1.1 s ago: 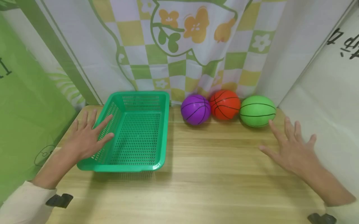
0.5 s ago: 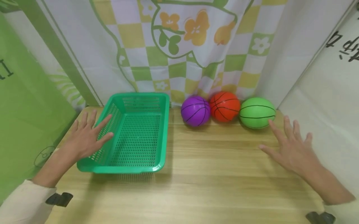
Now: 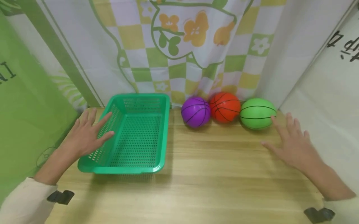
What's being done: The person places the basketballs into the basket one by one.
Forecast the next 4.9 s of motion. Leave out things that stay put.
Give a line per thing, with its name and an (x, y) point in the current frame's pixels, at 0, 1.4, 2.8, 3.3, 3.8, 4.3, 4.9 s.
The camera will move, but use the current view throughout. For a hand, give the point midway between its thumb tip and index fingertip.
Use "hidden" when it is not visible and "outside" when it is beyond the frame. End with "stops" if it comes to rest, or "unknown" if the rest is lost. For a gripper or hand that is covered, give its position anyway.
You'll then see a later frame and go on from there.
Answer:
left hand: (115, 122) (108, 116) (104, 117) stops
right hand: (268, 128) (276, 113) (274, 115) (277, 113) (276, 114) (279, 112) (271, 108)

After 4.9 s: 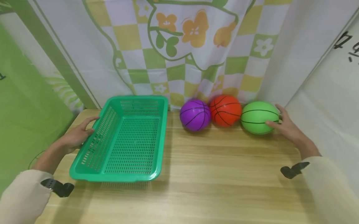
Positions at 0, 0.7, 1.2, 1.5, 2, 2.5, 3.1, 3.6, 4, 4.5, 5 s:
green basketball: (260, 118) (260, 117) (266, 119) (271, 122) (270, 128) (268, 134) (253, 141) (239, 142) (230, 141) (217, 137) (201, 132)
right hand: (273, 112) (269, 111) (276, 112) (281, 114) (280, 121) (278, 127) (262, 134) (248, 135) (239, 134) (226, 132) (210, 127)

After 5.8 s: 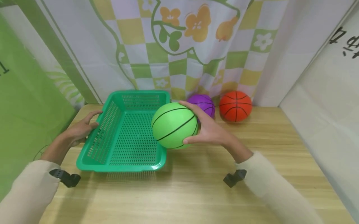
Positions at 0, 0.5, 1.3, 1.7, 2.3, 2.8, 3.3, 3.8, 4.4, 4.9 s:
green basketball: (175, 126) (161, 128) (140, 136) (137, 137) (137, 141) (137, 146) stops
right hand: (183, 121) (168, 123) (146, 135) (142, 138) (139, 144) (138, 148) (135, 142) (143, 131) (161, 122) (179, 118)

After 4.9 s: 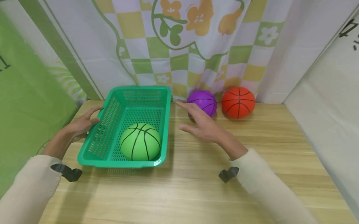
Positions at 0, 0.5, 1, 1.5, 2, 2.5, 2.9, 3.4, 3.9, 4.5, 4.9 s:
right hand: (180, 115) (194, 115) (208, 113) (225, 109) (239, 106) (247, 107) (250, 107) (258, 107) (259, 107) (256, 105) (254, 100)

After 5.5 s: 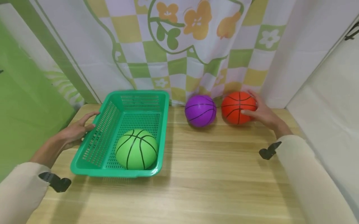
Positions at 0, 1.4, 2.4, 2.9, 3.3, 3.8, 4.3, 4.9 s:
red-orange basketball: (239, 108) (236, 113) (237, 121) (234, 121) (230, 120) (223, 119) (217, 118) (204, 116)
right hand: (247, 100) (240, 106) (241, 115) (239, 115) (235, 114) (229, 112) (224, 112) (212, 110)

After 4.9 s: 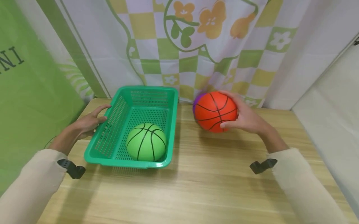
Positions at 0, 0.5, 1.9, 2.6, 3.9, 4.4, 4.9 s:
red-orange basketball: (216, 112) (206, 107) (171, 103) (159, 105) (153, 106) (153, 110) (153, 112)
right hand: (222, 108) (211, 103) (177, 98) (164, 101) (155, 102) (151, 108) (150, 111)

